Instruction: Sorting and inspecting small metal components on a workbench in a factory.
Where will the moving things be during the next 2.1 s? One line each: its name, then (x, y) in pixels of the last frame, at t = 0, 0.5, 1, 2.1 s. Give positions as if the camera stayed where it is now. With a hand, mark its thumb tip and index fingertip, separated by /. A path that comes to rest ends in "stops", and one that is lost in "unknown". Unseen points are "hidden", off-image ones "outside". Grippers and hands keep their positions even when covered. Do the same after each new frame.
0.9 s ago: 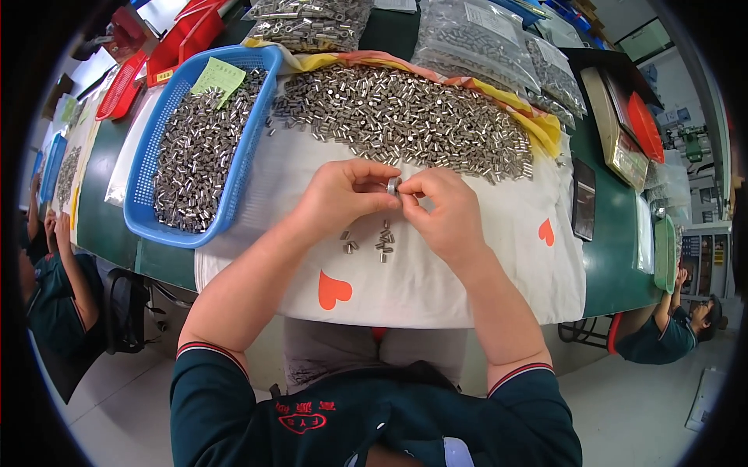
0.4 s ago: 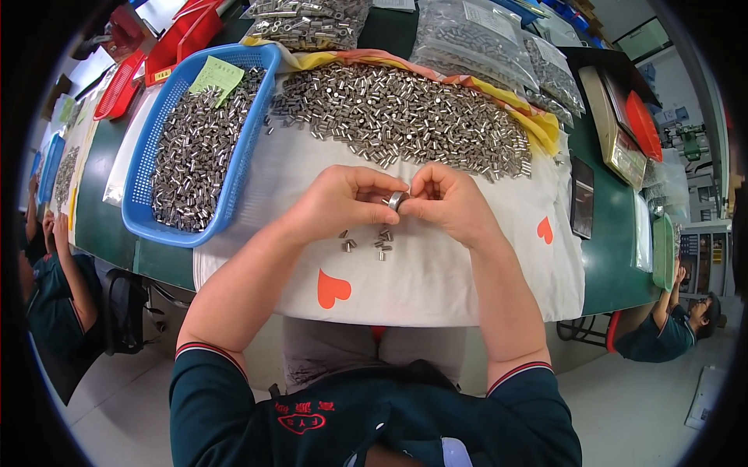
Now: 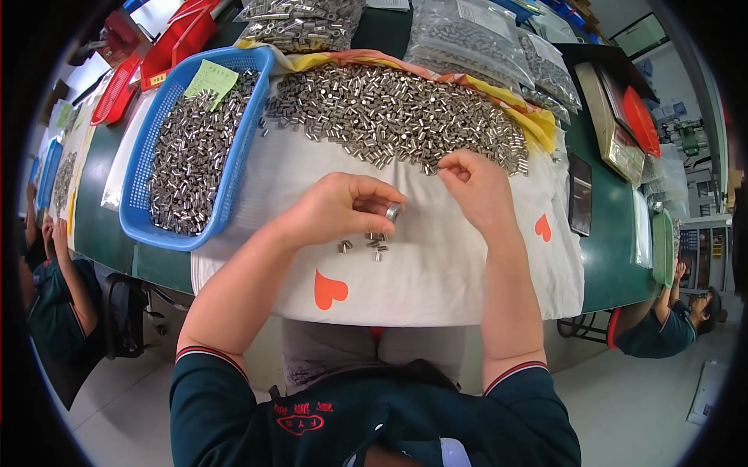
steel ring gauge: (393, 211) (392, 201) (390, 188) (396, 217)
small metal cylinder: hidden (425, 173) (396, 188) hidden
left hand: (385, 230)/(398, 203) (386, 218)/(397, 191) (388, 203)/(394, 175) (392, 236)/(401, 207)
right hand: (445, 173)/(446, 168) (430, 178)/(432, 174) (404, 198)/(405, 191) (420, 179)/(419, 172)

